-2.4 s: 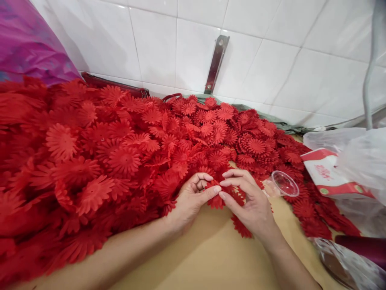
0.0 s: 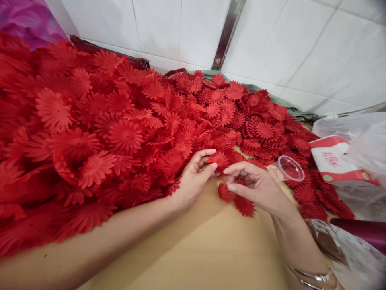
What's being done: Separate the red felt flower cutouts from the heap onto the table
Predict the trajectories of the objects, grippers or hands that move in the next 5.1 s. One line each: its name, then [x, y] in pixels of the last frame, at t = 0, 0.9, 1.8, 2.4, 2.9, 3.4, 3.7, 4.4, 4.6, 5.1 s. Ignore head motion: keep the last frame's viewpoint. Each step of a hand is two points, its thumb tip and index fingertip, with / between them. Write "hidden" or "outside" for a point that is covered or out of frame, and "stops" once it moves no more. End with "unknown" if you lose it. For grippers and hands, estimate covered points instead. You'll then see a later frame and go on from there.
stack of red felt flower cutouts: [218, 162] [225, 168] [219, 164] [217, 157] [220, 163] [218, 159] [217, 157] [222, 160] [224, 159] [222, 164]
red felt flower cutout: hidden [246, 154] [201, 194] stops
red felt flower cutout: hidden hidden hidden hidden hidden [238, 159] [238, 162] [210, 190] stops
left hand: [221, 163]/[216, 152] [227, 167]/[219, 158] [232, 168]/[221, 160] [221, 156]/[212, 152] [231, 166]/[221, 164] [220, 160]/[214, 148] [219, 160]/[216, 152] [228, 168]/[220, 156] [229, 166]/[223, 163] [231, 167]/[223, 170]
right hand: [227, 184]/[225, 174] [251, 158]/[248, 161] [227, 169]/[228, 170] [236, 178]/[224, 171] [230, 168]/[230, 169] [242, 159]/[252, 153] [239, 161]/[245, 155] [228, 169]/[230, 162] [227, 169]/[228, 162] [225, 169]/[229, 165]

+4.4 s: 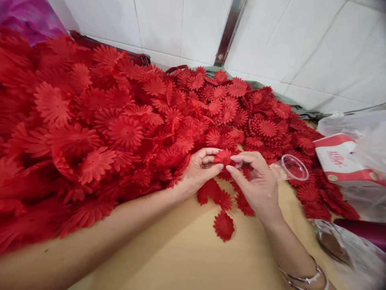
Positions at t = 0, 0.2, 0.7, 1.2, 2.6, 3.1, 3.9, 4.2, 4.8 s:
stack of red felt flower cutouts: [224, 158] [225, 157] [224, 162] [225, 163] [219, 157] [225, 161] [224, 158] [222, 161] [215, 149]
left hand: [230, 167]/[222, 154] [231, 164]/[225, 161] [233, 165]/[225, 168] [231, 162]/[221, 166] [227, 158]/[217, 164] [232, 161]/[221, 168] [232, 162]/[221, 164] [234, 164]/[224, 167] [216, 146]/[213, 152]
right hand: [229, 167]/[232, 161] [229, 168]/[230, 160] [227, 168]/[230, 163] [241, 160]/[242, 159] [231, 169]/[233, 162] [242, 161]/[238, 162] [230, 170]/[233, 161] [233, 166]/[232, 165] [237, 166]/[229, 165]

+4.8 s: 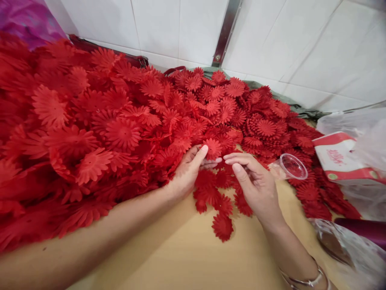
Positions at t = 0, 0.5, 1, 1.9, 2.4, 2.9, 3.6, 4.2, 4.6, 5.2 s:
stack of red felt flower cutouts: [212, 149] [220, 160] [222, 163] [218, 161] [216, 155] [223, 160] [222, 159] [222, 158] [218, 162] [221, 159]
left hand: [213, 146]/[210, 152] [231, 164]/[220, 166] [228, 159]/[218, 164] [230, 163]/[219, 167] [222, 154]/[214, 159] [230, 163]/[218, 165] [229, 161]/[219, 164] [228, 160]/[214, 163] [231, 163]/[219, 168] [230, 162]/[223, 165]
right hand: [234, 166]/[226, 165] [225, 168]/[228, 160] [244, 158]/[241, 161] [226, 168]/[225, 165] [244, 157]/[243, 161] [230, 167]/[232, 159] [239, 161]/[236, 162] [233, 166]/[233, 161] [227, 167]/[225, 165] [228, 164]/[227, 162]

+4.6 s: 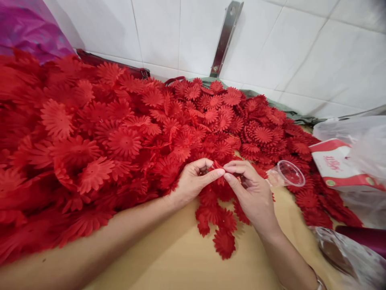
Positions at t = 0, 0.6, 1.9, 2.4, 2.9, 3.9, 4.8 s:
stack of red felt flower cutouts: [217, 169] [219, 167] [220, 167] [220, 169] [227, 169] [235, 164] [225, 166]
left hand: [229, 171]/[218, 175] [228, 170]/[222, 172] [229, 173]/[219, 174] [229, 171]/[220, 175] [229, 172]/[227, 173] [217, 168]/[203, 178] [230, 176]/[225, 171]
right hand: [226, 174]/[224, 172] [226, 171]/[226, 169] [227, 174]/[225, 168] [229, 172]/[226, 166] [233, 170]/[231, 170] [242, 164]/[242, 165] [230, 172]/[235, 164]

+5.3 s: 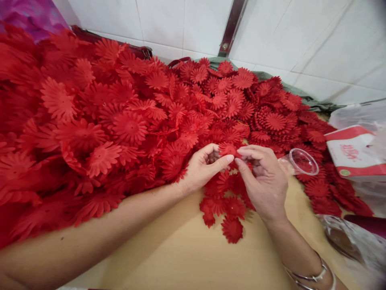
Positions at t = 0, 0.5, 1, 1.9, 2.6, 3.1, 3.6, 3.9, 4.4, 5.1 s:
stack of red felt flower cutouts: [227, 151] [226, 153] [224, 156] [221, 149] [225, 159] [228, 157] [240, 154] [229, 159] [221, 154] [225, 155]
red felt flower cutout: hidden hidden hidden [246, 160] [191, 237] stops
left hand: [239, 157]/[227, 159] [235, 157]/[219, 156] [238, 159]/[225, 163] [223, 143]/[218, 150] [239, 157]/[225, 164] [240, 160]/[227, 164] [232, 155]/[237, 151] [229, 155]/[233, 154] [227, 146]/[225, 159] [230, 151]/[227, 156]
right hand: [238, 160]/[239, 153] [238, 162]/[238, 155] [234, 163]/[234, 156] [256, 158]/[244, 157] [234, 164]/[233, 159] [255, 152]/[252, 157] [253, 152]/[240, 160] [255, 153]/[237, 155] [240, 157]/[242, 158] [247, 154]/[250, 157]

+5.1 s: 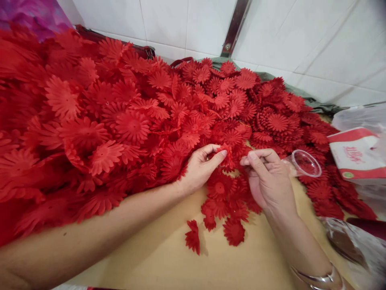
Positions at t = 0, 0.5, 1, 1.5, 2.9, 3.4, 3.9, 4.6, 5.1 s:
stack of red felt flower cutouts: [227, 155] [227, 155] [227, 156] [228, 160] [238, 162] [240, 162] [259, 160] [226, 152] [222, 163]
left hand: [232, 152]/[229, 156] [234, 152]/[230, 157] [235, 153]/[230, 158] [238, 163]/[231, 161] [240, 166]/[236, 160] [239, 167]/[237, 166] [239, 173]/[235, 167] [229, 152]/[224, 140] [239, 157]/[225, 154]
right hand: [249, 155]/[253, 157] [251, 154]/[253, 156] [252, 155]/[253, 153] [232, 164]/[235, 155] [240, 159]/[240, 163] [238, 159]/[241, 172] [269, 148]/[265, 164] [244, 158]/[245, 150] [231, 165]/[232, 162]

